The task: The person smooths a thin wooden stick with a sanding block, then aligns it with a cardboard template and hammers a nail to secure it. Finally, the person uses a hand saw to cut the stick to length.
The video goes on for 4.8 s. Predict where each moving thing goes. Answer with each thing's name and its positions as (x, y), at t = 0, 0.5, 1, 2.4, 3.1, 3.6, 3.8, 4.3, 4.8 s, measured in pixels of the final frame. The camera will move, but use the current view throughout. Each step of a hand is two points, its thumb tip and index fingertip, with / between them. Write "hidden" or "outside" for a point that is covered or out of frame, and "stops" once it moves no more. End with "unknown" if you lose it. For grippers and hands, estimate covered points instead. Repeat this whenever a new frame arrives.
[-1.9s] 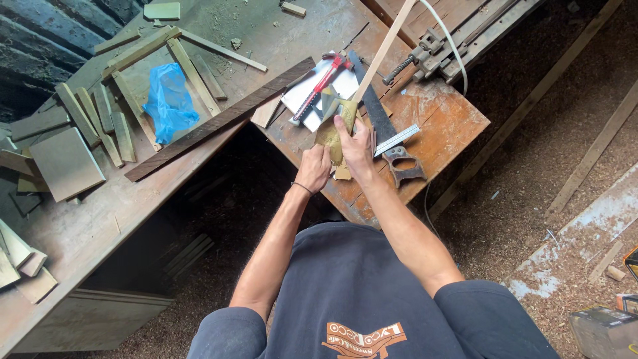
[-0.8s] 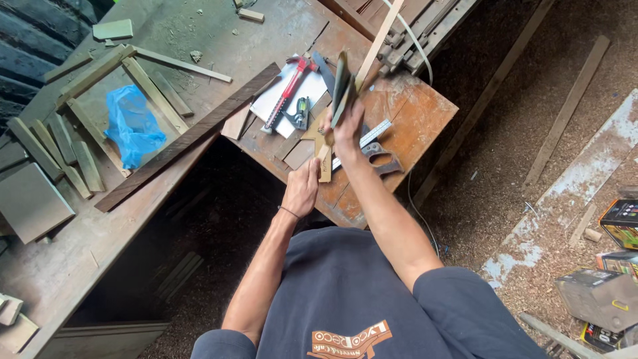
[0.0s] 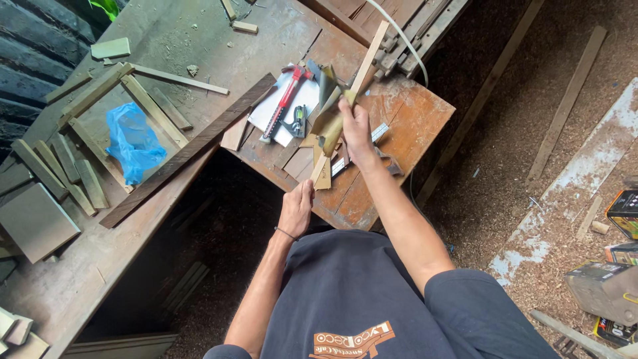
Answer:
long thin wooden stick: (334, 132) (340, 136) (326, 125) (330, 131) (348, 147) (368, 107) (378, 104) (363, 119) (386, 124)
folded sandpaper sheet: (329, 110) (344, 113) (324, 118) (319, 118) (384, 57) (376, 67) (433, 31) (390, 65) (413, 74)
left hand: (309, 179)/(311, 197) (314, 180)/(316, 197) (303, 177)/(310, 190) (306, 176)/(309, 185) (316, 199)/(316, 209) (319, 170)/(320, 180) (296, 182)/(290, 204) (308, 179)/(305, 192) (320, 186)/(316, 199)
right hand: (342, 96)/(332, 102) (351, 98)/(340, 93) (322, 101)/(327, 104) (334, 106)/(323, 105) (403, 43)/(383, 52) (393, 75)/(395, 56) (447, 26)/(460, 13) (390, 71)/(413, 60) (424, 85)/(435, 67)

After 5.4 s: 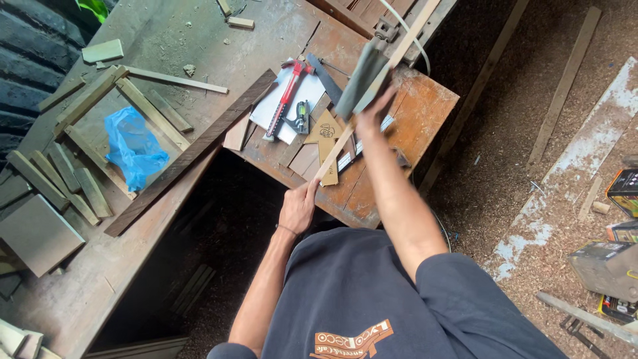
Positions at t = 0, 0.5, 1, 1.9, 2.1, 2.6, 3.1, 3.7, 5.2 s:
long thin wooden stick: (359, 115) (377, 131) (368, 118) (358, 120) (357, 116) (356, 120) (356, 117) (348, 118) (361, 83)
folded sandpaper sheet: (363, 80) (452, 34) (408, 40) (385, 50) (377, 50) (394, 57) (386, 54) (363, 78) (350, 83)
left hand: (315, 179)/(313, 193) (300, 203)/(303, 206) (314, 187)/(314, 196) (319, 178)/(320, 193) (318, 177)/(316, 192) (321, 179)/(322, 185) (321, 179)/(324, 185) (321, 170)/(320, 188) (309, 147)/(304, 138)
right hand: (389, 88)/(378, 68) (453, 33)/(478, 34) (413, 49)/(437, 30) (386, 66)/(413, 39) (387, 55)/(403, 35) (425, 46)/(411, 37) (411, 57)/(401, 34) (371, 91)/(393, 51) (366, 50)/(351, 79)

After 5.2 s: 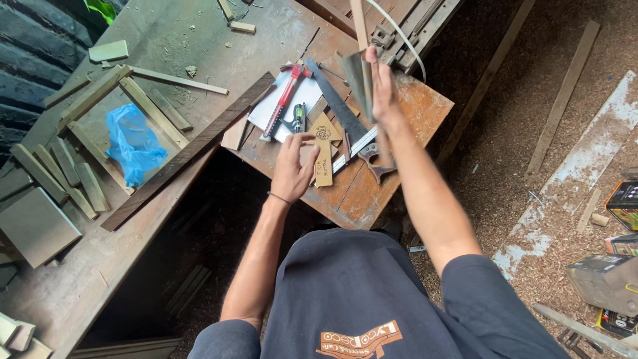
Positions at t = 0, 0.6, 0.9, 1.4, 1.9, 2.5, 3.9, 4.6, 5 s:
long thin wooden stick: (370, 85) (280, 146) (257, 168) (242, 191) (301, 170) (297, 190) (300, 196) (290, 192) (310, 177)
folded sandpaper sheet: (359, 85) (356, 119) (363, 114) (429, 100) (354, 114) (369, 99) (370, 100) (393, 104) (344, 116)
left hand: (316, 146)/(311, 137) (312, 134)/(301, 137) (285, 154)/(275, 159) (260, 180)/(258, 183) (324, 147)/(317, 156) (323, 166)/(314, 171) (321, 169)/(318, 184) (297, 171)/(291, 193) (315, 160)/(310, 181)
right hand: (377, 52)/(360, 81) (322, 150)/(355, 130) (332, 147)/(363, 126) (416, 81)/(429, 104) (383, 101)/(347, 102) (407, 85)/(369, 89) (365, 100)/(352, 99) (423, 93)/(389, 94) (346, 113)/(332, 116)

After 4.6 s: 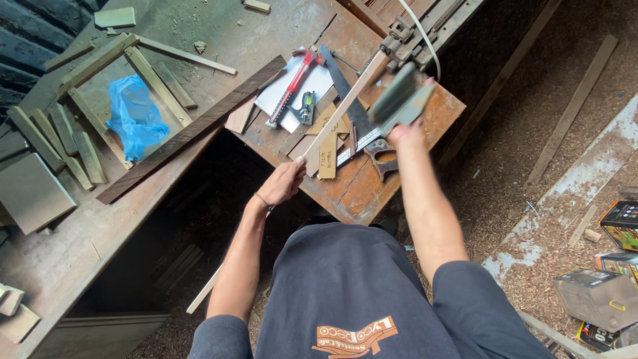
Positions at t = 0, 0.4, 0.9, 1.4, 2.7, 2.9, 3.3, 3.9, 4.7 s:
long thin wooden stick: (291, 177) (312, 165) (297, 189) (295, 186) (313, 179) (305, 183) (318, 168) (311, 177) (317, 158)
folded sandpaper sheet: (401, 100) (351, 108) (408, 84) (373, 114) (422, 64) (383, 97) (358, 116) (423, 72) (344, 116)
left hand: (301, 157)/(292, 178) (320, 147)/(312, 168) (306, 176)/(296, 197) (304, 166)/(295, 187) (313, 172)/(305, 193) (315, 164)/(306, 186) (323, 148)/(319, 170) (307, 170)/(301, 191) (318, 151)/(317, 176)
right hand: (432, 91)/(398, 90) (353, 106)/(338, 107) (424, 75)/(406, 74) (380, 117)/(364, 103) (421, 73)/(413, 74) (392, 99)/(375, 98) (354, 116)/(342, 123) (428, 72)/(408, 70) (345, 131)/(341, 120)

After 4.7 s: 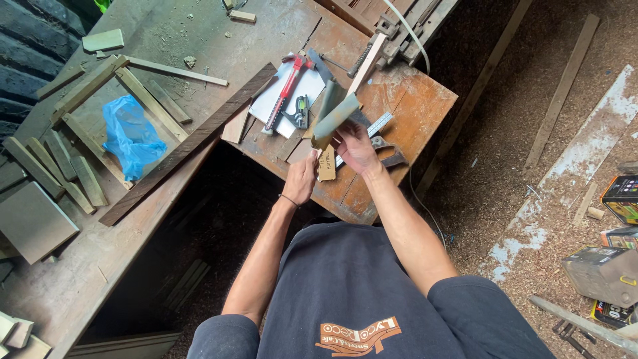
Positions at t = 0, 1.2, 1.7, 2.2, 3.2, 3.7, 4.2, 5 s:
long thin wooden stick: (311, 158) (296, 170) (289, 166) (301, 166) (367, 103) (392, 157) (409, 190) (403, 189)
folded sandpaper sheet: (334, 114) (390, 74) (339, 100) (320, 89) stops
arrow-shaped cardboard template: (326, 150) (326, 150) (326, 150) (326, 150) (326, 150) (326, 150) (326, 150) (301, 145)
left hand: (311, 151)/(312, 175) (294, 166)/(295, 185) (303, 155)/(298, 165) (316, 151)/(311, 153) (370, 43)/(377, 40) (374, 140)/(377, 142) (343, 167)/(340, 161) (310, 163)/(304, 155)
right hand: (337, 128)/(331, 118) (392, 88)/(387, 83) (364, 103)/(347, 106) (370, 113)/(364, 111) (361, 123)/(355, 119) (407, 173)/(404, 172) (393, 185)/(390, 177) (387, 177)/(389, 175)

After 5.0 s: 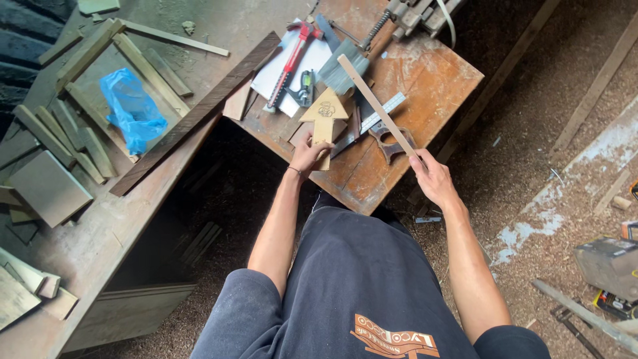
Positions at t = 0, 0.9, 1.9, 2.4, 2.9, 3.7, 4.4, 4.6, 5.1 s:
long thin wooden stick: (429, 172) (428, 160) (412, 149) (393, 105) (464, 89) (479, 148) (438, 156) (413, 169) (364, 133)
arrow-shaped cardboard template: (324, 127) (343, 22) (370, 41) (339, 46) (306, 45) (312, 44) (271, 129) (250, 155) (181, 148)
left hand: (328, 142)/(323, 134) (319, 54)/(318, 56) (335, 77)/(326, 60) (328, 87)/(316, 71) (301, 74)/(303, 71) (299, 71)/(298, 62) (275, 143)/(274, 137) (258, 164)/(258, 159) (204, 162)/(207, 158)
right hand: (412, 158)/(413, 156) (407, 137)/(404, 136) (384, 131)/(385, 121) (354, 96)/(355, 80) (348, 83)/(352, 77) (349, 82)/(349, 100) (314, 152)/(313, 141) (297, 171)/(295, 161) (255, 138)/(254, 131)

